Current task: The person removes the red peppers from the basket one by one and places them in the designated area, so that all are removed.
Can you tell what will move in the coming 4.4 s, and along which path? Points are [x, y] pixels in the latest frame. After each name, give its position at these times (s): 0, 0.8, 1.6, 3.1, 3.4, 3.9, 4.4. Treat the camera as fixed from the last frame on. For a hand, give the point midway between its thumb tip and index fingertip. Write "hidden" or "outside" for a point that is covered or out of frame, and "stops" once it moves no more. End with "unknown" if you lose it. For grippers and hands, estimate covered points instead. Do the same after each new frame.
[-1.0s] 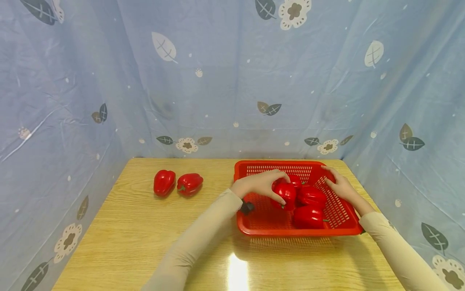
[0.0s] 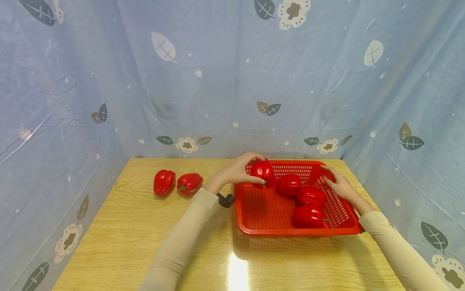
red bell pepper: [262, 173] [241, 165] [224, 168] [216, 183] [215, 184] stops
left hand: [266, 173] [244, 165] [224, 166] [219, 181] [219, 183] stops

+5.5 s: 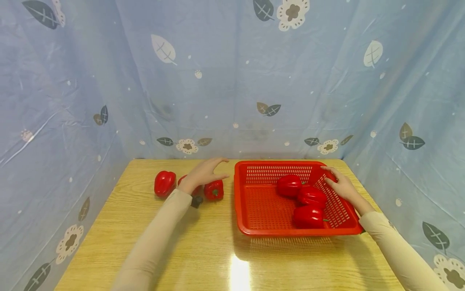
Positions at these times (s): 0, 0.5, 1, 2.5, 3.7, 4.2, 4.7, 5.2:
left hand: [230, 169] [248, 167] [263, 170] [296, 179] [304, 182] [304, 182] [300, 187] [298, 186]

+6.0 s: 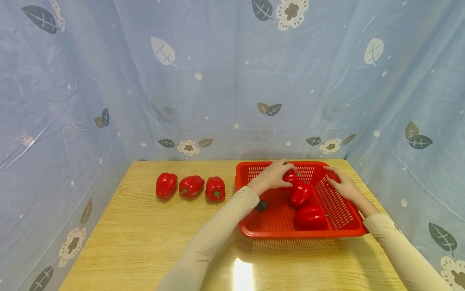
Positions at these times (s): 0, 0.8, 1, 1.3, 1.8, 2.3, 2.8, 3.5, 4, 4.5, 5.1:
red bell pepper: [288, 177] [280, 173] [278, 173] [275, 172] [268, 172] [259, 172] [247, 175] [228, 181] [210, 189] [191, 197] [171, 206]
left hand: [296, 179] [287, 174] [284, 173] [281, 171] [273, 171] [264, 172] [251, 175] [231, 182] [214, 189] [196, 197] [174, 206]

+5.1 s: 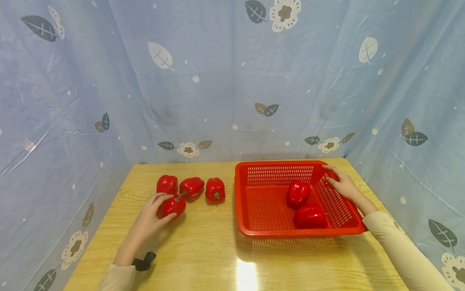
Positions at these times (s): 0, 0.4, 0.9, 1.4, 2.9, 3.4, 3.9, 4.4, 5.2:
red bell pepper: [171, 208] [162, 213] [160, 215] stops
left hand: [174, 208] [165, 211] [164, 210] [175, 200] [230, 180] [247, 177] [258, 176] [271, 178] [291, 180]

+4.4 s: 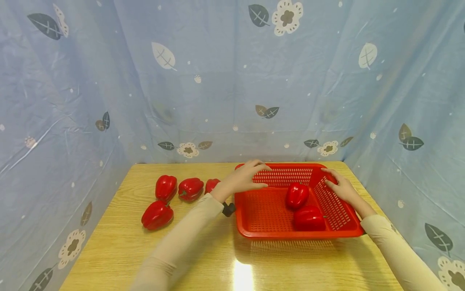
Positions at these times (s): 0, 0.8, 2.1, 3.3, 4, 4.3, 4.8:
red bell pepper: [297, 196] [297, 196] [299, 195] [297, 191] [293, 187] [290, 186] [284, 184]
left hand: [271, 179] [290, 182] [310, 190] [305, 191] [302, 186] [298, 184] [292, 181]

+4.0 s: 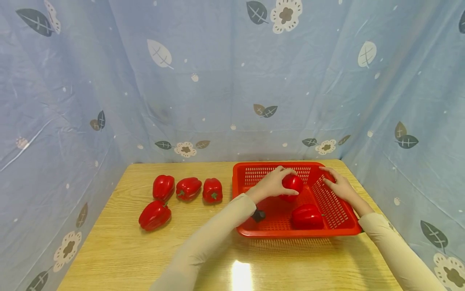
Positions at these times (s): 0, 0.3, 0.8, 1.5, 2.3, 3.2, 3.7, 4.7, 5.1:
red bell pepper: [291, 186] [288, 185] [283, 183] [276, 182] [256, 179] [227, 185] [216, 194] [192, 211] [189, 212]
left hand: [300, 185] [296, 183] [291, 181] [283, 180] [262, 176] [230, 182] [220, 192] [198, 209] [194, 211]

